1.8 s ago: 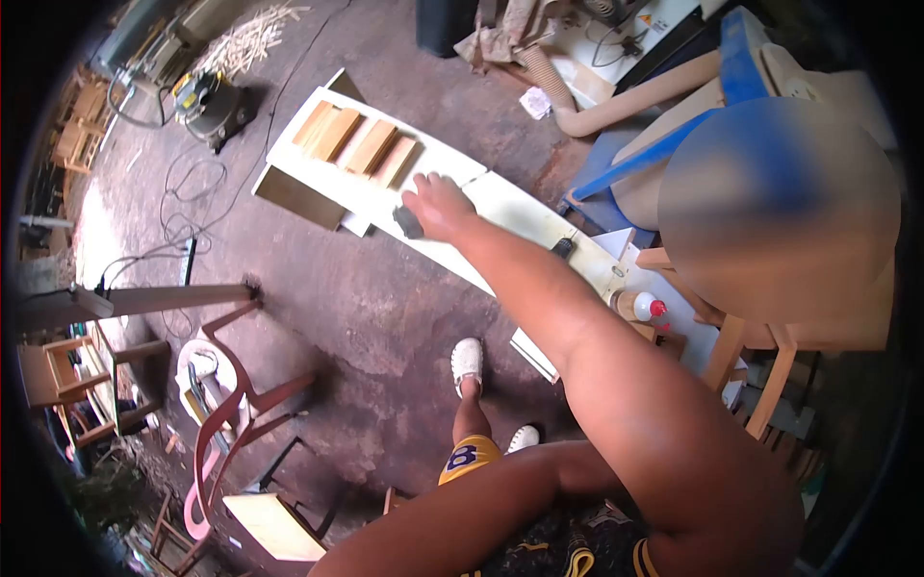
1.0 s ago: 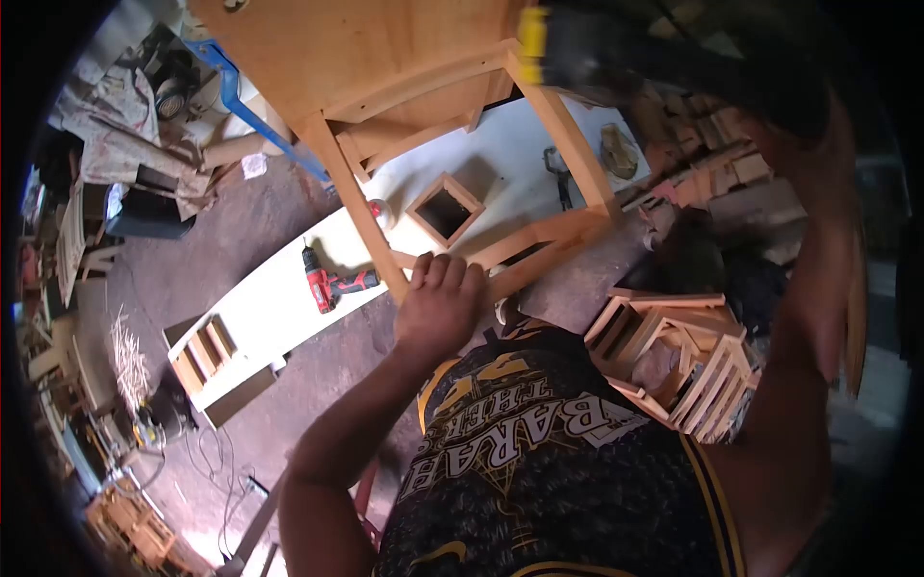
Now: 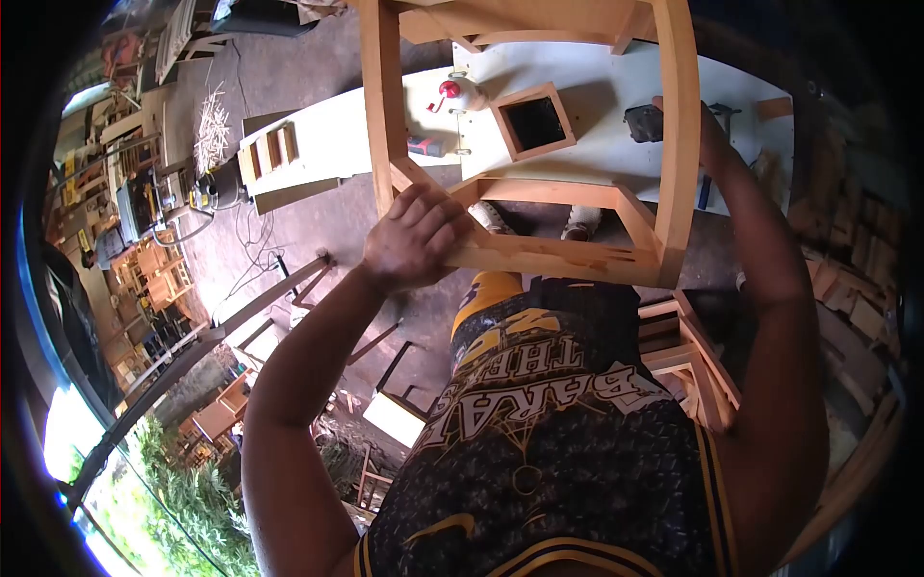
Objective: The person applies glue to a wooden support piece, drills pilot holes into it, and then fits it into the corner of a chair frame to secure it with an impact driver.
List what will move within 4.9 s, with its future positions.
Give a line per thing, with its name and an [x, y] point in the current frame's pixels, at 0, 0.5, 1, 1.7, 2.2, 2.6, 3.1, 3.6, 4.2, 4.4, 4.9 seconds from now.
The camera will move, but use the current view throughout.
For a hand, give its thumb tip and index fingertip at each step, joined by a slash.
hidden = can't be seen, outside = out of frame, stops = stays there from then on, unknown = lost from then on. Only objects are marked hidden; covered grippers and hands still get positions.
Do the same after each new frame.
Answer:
wooden chair frame: [527, 94] [520, 86] [492, 75] [486, 72] [492, 71] [490, 73] [489, 73] [496, 74] [493, 73] [491, 74] [483, 81]
right hand: [664, 124]/[659, 104] [766, 111]/[768, 103] [469, 253]/[486, 237] [465, 255]/[479, 238] [471, 252]/[489, 234] [471, 253]/[488, 235] [469, 256]/[482, 234] [466, 258]/[485, 235] [478, 255]/[488, 239] [447, 161]/[460, 165] [393, 175]/[412, 171]

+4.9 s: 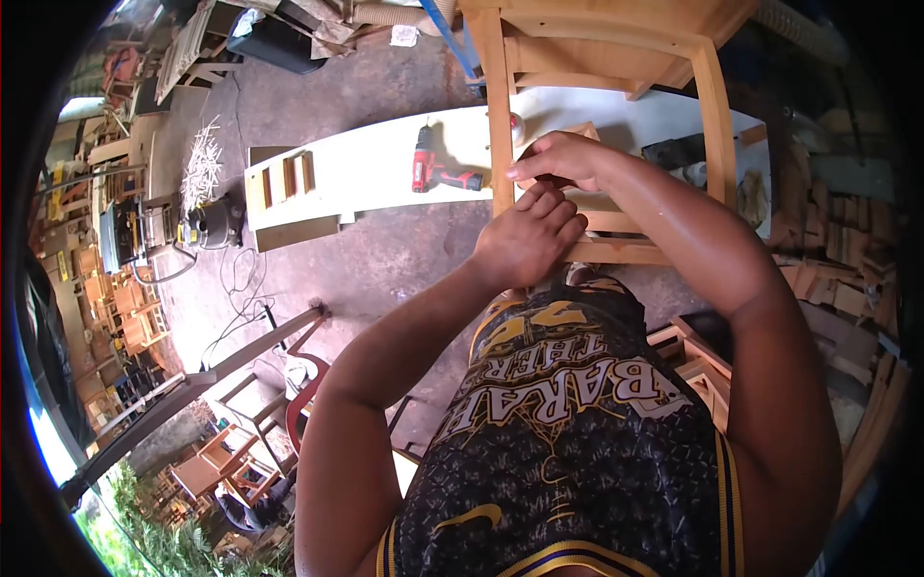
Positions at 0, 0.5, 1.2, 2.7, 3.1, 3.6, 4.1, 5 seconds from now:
wooden chair frame: [606, 101] [607, 106] [619, 109] [600, 127] [596, 119] [606, 109] [604, 100] [618, 96]
short wooden corner brace: [525, 185] [528, 185] [523, 180] [531, 184] [535, 183] [542, 181] [539, 182] [557, 183]
left hand: [561, 248]/[577, 218] [562, 253]/[576, 221] [565, 256]/[579, 221] [563, 246]/[584, 225] [562, 251]/[587, 228] [563, 248]/[587, 230] [557, 260]/[585, 231] [570, 253]/[596, 229]
right hand: [510, 174]/[516, 176] [508, 176]/[513, 178] [580, 253]/[576, 243] [558, 164]/[557, 167] [603, 149]/[607, 150] [747, 143]/[744, 139] [736, 134]/[725, 128] [736, 138]/[727, 133]

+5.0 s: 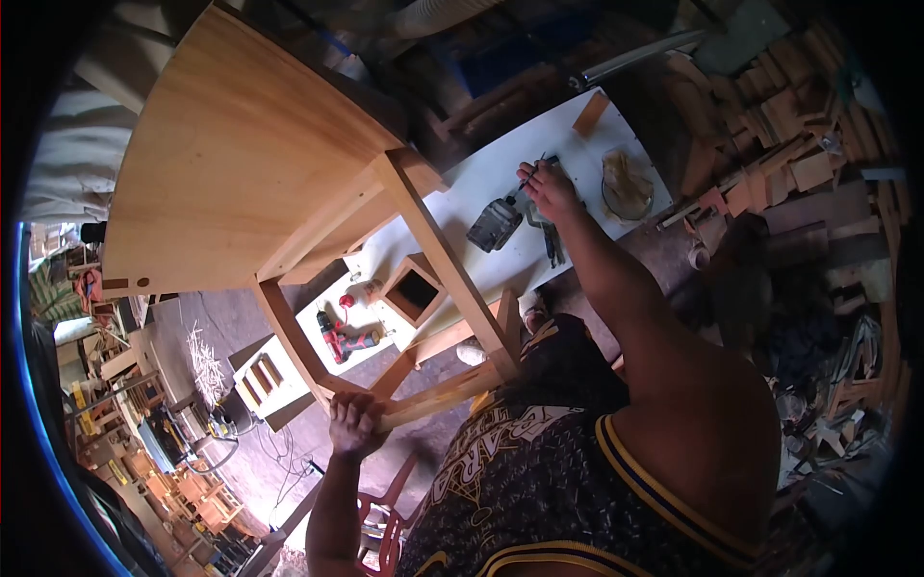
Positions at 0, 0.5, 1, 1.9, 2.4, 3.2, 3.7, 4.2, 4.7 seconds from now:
grey and yellow impact driver: [495, 224] [495, 224] [494, 226] [463, 289] [421, 307] [469, 290] [454, 268] stops
wooden chair frame: [364, 270] [364, 274] [370, 276] [365, 295] [378, 298] [383, 290] stops
small square wooden box: [413, 291] [413, 291] [413, 291] [413, 291] [413, 291] [413, 291] [413, 291] [411, 292] [375, 271]
black screw: [540, 160] [539, 159] [541, 157] [398, 301] [359, 353] hidden hidden hidden hidden
right hand: [540, 162]/[531, 163] [535, 170]/[525, 171] [474, 254]/[499, 218] [463, 296]/[453, 294] [428, 319]/[413, 323] [441, 288]/[426, 293] [457, 272]/[445, 277] [402, 270]/[393, 261] [382, 272]/[378, 271]

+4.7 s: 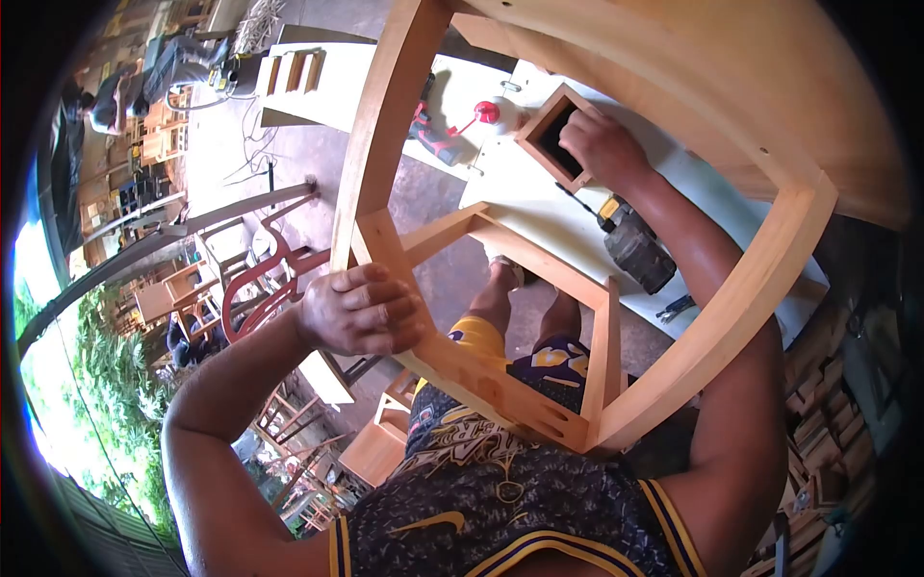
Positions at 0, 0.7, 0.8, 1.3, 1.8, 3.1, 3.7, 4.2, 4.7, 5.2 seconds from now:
black screw: hidden hidden hidden hidden hidden [559, 174] [561, 173] [538, 176] [546, 181] [540, 175]
right hand: [571, 147]/[569, 139] [569, 143]/[570, 148] [567, 138]/[563, 137] [562, 141]/[564, 143] [569, 144]/[568, 141] [545, 159]/[547, 163] [555, 167]/[556, 160] [537, 176]/[546, 186] [540, 175]/[548, 189] [550, 183]/[553, 201]

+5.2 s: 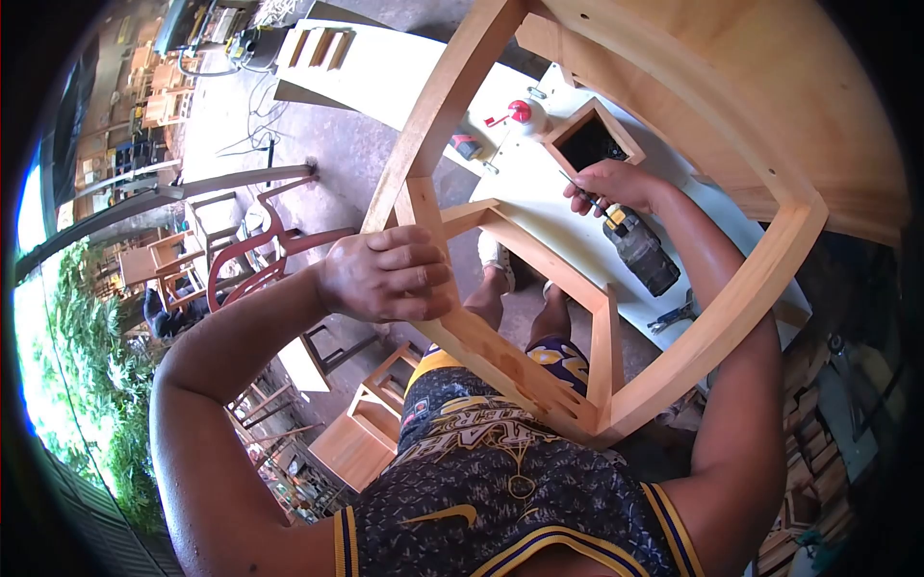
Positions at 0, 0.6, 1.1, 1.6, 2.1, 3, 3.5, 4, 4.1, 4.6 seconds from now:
grey and yellow impact driver: [641, 252] [642, 253] [611, 280] [601, 269] [617, 237] [629, 221] [612, 252] [616, 260] [611, 259] [610, 254]
wooden chair frame: [605, 198] [608, 195] [605, 196] [603, 199] [601, 188] [590, 171] [586, 171] [582, 175] stops
short wooden corner brace: [420, 211] [417, 211] [415, 211] [415, 214] [421, 217] [421, 230] stops
black screw: [566, 176] [566, 178] [476, 200] [429, 204] [434, 203] [420, 216] stops
right hand: [576, 184]/[574, 202] [645, 284]/[640, 246] [615, 291]/[603, 250] [598, 284]/[571, 241] [607, 239]/[587, 214] [595, 240]/[574, 210] [588, 250]/[570, 216] [588, 247]/[574, 218] [584, 247]/[571, 217] [580, 242]/[568, 212]

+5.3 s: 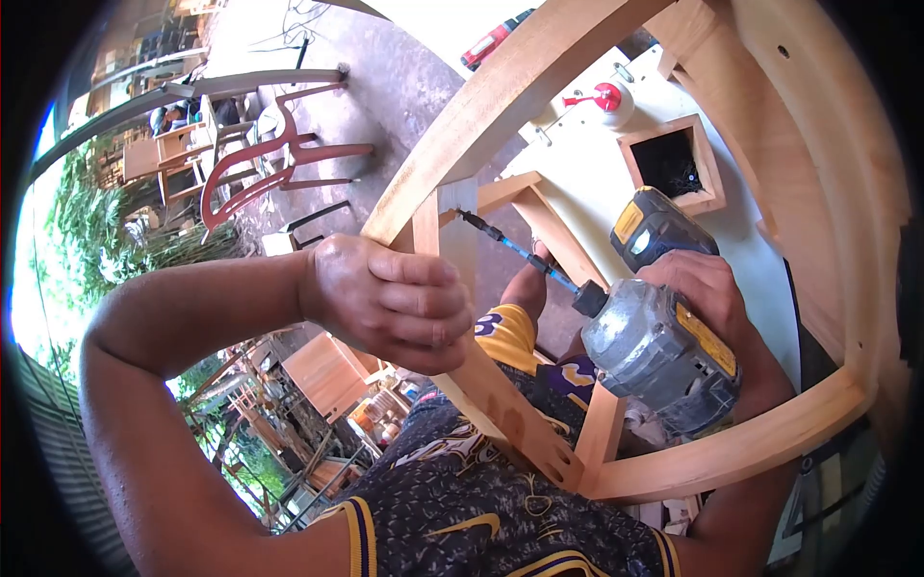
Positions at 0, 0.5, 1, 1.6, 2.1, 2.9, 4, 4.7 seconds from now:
grey and yellow impact driver: [660, 343] [659, 329] [723, 346] [673, 319] [674, 304] stops
wooden chair frame: [664, 245] [663, 246] [669, 246] [665, 278] [685, 252] [678, 225] [699, 238] [707, 282]
short wooden corner brace: [446, 232] [444, 232] [450, 226] [456, 202] [453, 289] stops
left hand: [426, 322]/[448, 335] [426, 320]/[449, 332] [428, 328]/[449, 341] [424, 359]/[464, 336] [409, 176]/[437, 145] [421, 159]/[449, 158] [635, 324]/[664, 265] [458, 265]/[457, 230]
right hand: [641, 314]/[642, 282] [641, 295]/[630, 259] [681, 335]/[681, 286] [672, 366]/[677, 336] [696, 322]/[704, 294] [666, 169]/[666, 170] [688, 215]/[686, 219] [687, 192]/[680, 191]

